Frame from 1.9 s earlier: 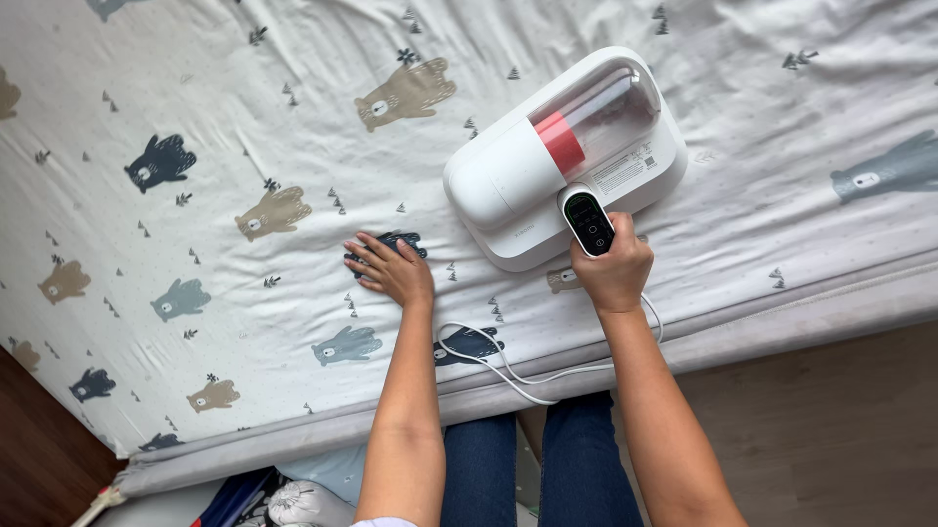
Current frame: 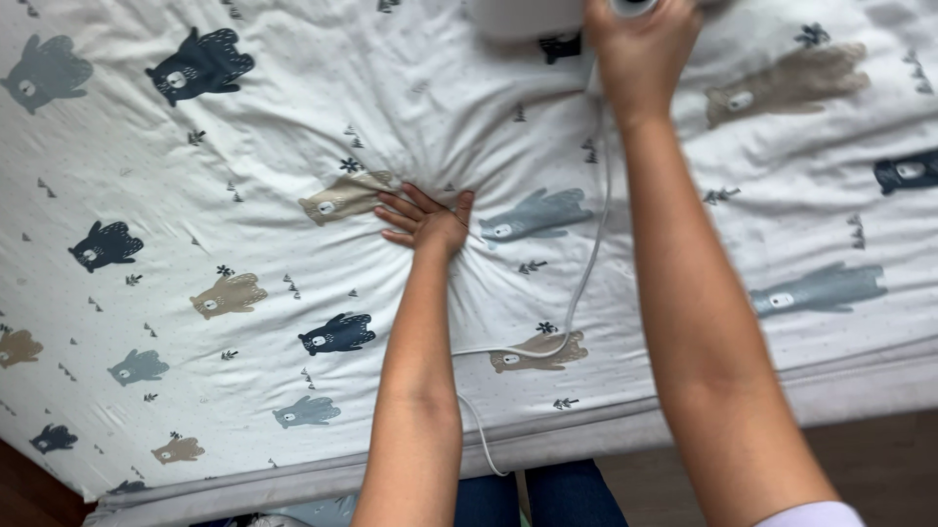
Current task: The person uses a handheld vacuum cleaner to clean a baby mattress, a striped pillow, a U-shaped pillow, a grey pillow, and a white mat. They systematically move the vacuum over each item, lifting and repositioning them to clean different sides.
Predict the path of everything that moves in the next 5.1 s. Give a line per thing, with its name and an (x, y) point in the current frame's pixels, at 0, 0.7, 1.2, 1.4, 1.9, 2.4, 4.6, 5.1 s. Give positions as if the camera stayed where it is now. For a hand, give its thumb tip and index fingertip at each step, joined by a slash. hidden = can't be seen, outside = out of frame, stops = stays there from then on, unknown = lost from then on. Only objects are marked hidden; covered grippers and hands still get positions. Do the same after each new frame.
white handheld mattress vacuum: hidden (704, 273) (801, 303) (899, 262) outside outside hidden outside
left hand: (473, 190)/(401, 186) (552, 430)/(536, 378) (592, 448)/(588, 437) (663, 483)/(657, 463) outside/(881, 510) (849, 276)/(844, 255) (836, 15)/outside (841, 64)/(793, 27)

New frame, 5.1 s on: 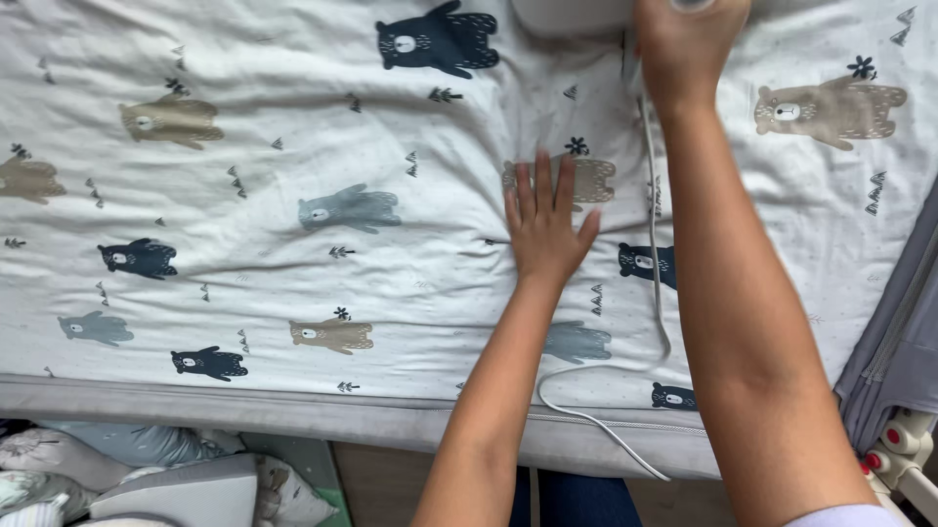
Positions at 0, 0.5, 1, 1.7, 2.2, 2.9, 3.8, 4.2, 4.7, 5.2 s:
white handheld mattress vacuum: (616, 15) (581, 219) (386, 188) (358, 207) (299, 218) (158, 224) (14, 213) outside (24, 298) (31, 335)
left hand: (597, 210)/(566, 158) (543, 402)/(514, 355) (533, 417)/(513, 362) (536, 410)/(519, 355) (545, 396)/(526, 341) (398, 348)/(367, 326) (246, 289)/(211, 281) (266, 273)/(250, 257) (337, 265)/(323, 242) (324, 252)/(299, 235)
right hand: outside (570, 308)/(584, 312) (416, 270)/(428, 270) (398, 282)/(403, 275) (352, 283)/(353, 279) (227, 276)/(228, 272) (62, 234)/(52, 225) outside (11, 285)/(7, 280) (25, 322)/(19, 316)

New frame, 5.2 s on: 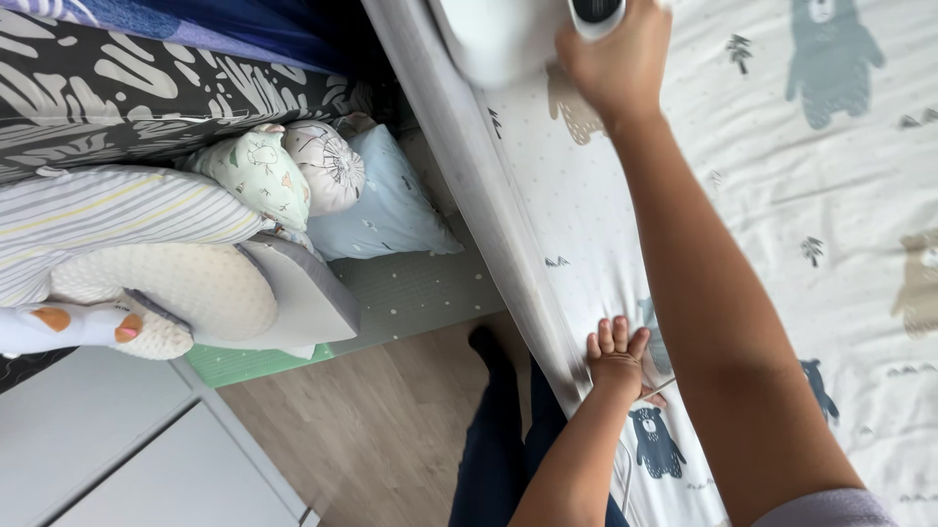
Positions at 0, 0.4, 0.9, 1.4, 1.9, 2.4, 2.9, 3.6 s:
white handheld mattress vacuum: (535, 32) (646, 191) (682, 31) outside (819, 10) outside outside outside
left hand: (657, 407)/(638, 327) (624, 422)/(626, 361) (596, 277)/(582, 215) (599, 155)/(554, 66) (589, 145)/(532, 72) (673, 68)/outside outside outside
right hand: (578, 46)/(594, 35) (637, 280)/(654, 276) (645, 126)/(665, 111) outside (748, 121)/(777, 107) (897, 35)/outside outside outside

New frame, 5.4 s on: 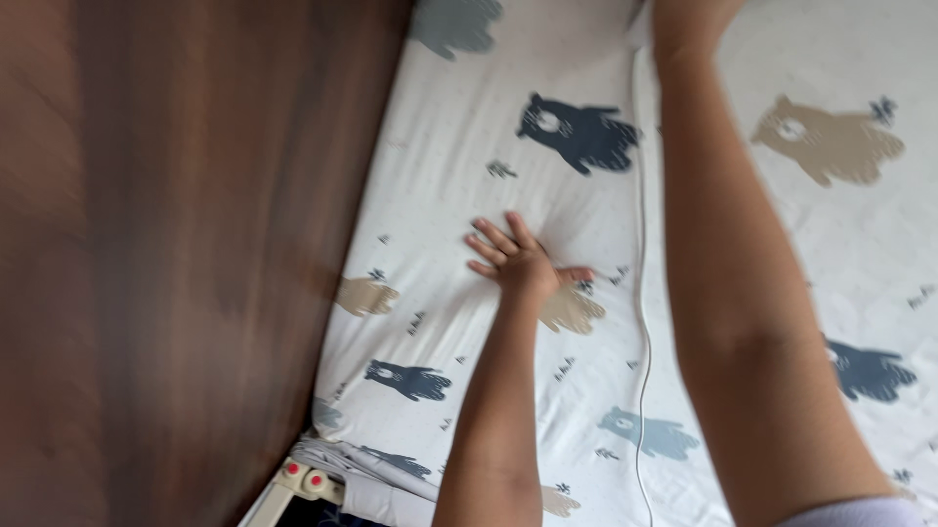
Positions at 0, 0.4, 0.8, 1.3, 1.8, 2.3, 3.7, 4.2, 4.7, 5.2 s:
white handheld mattress vacuum: hidden outside (628, 18) (865, 49) outside (804, 327) outside outside outside (861, 343)
left hand: (595, 277)/(504, 211) (585, 273)/(496, 219) (575, 281)/(490, 220) (570, 277)/(482, 218) (559, 279)/(477, 217) (545, 259)/(480, 182) (730, 369)/(697, 287) (700, 379)/(648, 307) (696, 368)/(649, 294) (712, 342)/(700, 277)

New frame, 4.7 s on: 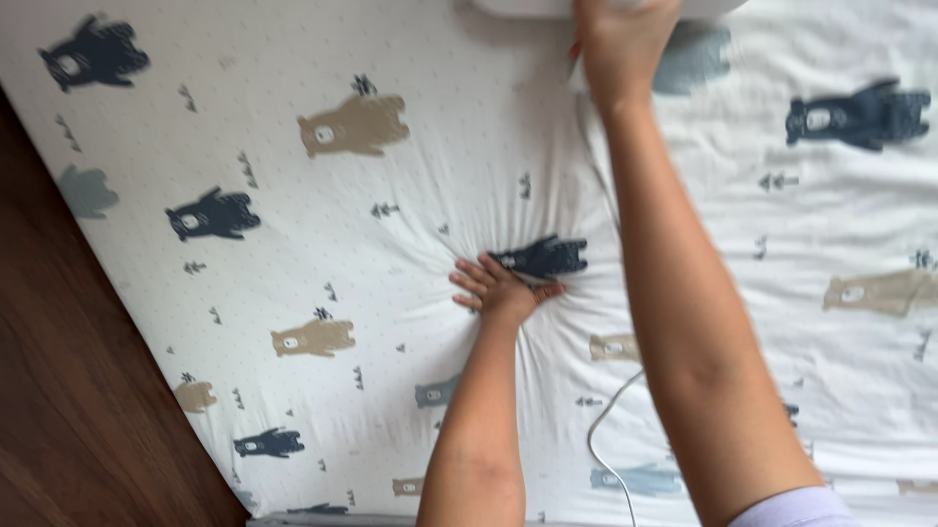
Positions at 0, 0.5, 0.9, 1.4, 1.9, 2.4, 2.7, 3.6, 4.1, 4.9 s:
white handheld mattress vacuum: (608, 7) (521, 222) (590, 343) (615, 418) (635, 353) (718, 369) (835, 416) (928, 271) (726, 410) (614, 478)
left hand: (565, 288)/(475, 257) (522, 272)/(438, 241) (548, 419)/(506, 392) (561, 467)/(511, 420) (565, 472)/(517, 420) (564, 451)/(515, 428) (654, 388)/(616, 368) (723, 379)/(706, 361) (723, 526)/(700, 493) outside
right hand: outside (522, 236)/(535, 233) (576, 401)/(587, 399) (591, 476)/(600, 478) (611, 372)/(622, 376) (721, 426)/(735, 417) (820, 478)/(836, 474) outside (739, 474)/(747, 474) (652, 502)/(653, 485)

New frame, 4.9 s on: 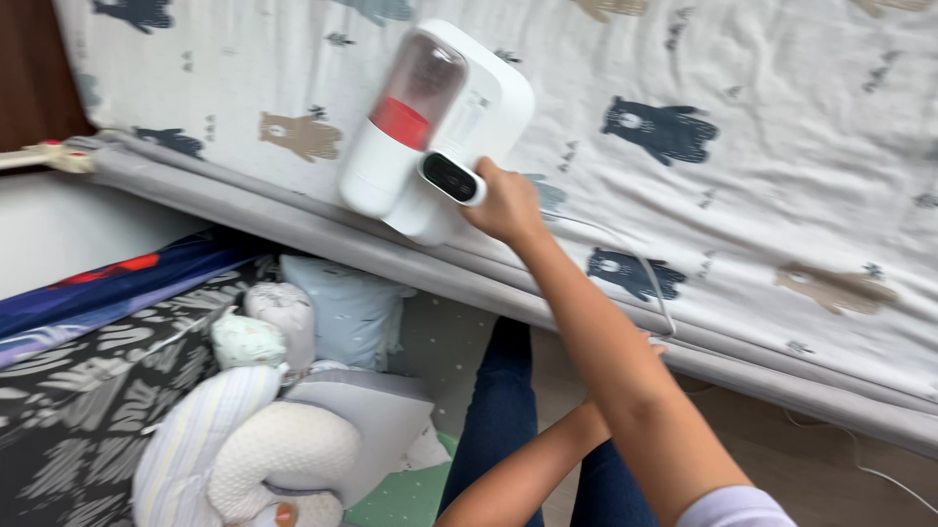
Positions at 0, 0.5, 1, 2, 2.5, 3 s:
white handheld mattress vacuum: (437, 132) (796, 245) outside (867, 299) outside outside
left hand: (660, 368)/(659, 350) (708, 384)/(701, 363) (692, 258)/(696, 200) (655, 245)/(630, 172) (713, 235)/(709, 167) (880, 265)/(901, 176)
right hand: (465, 200)/(476, 180) (769, 319)/(789, 314) (866, 205)/(906, 197) (805, 330)/(814, 338) outside outside

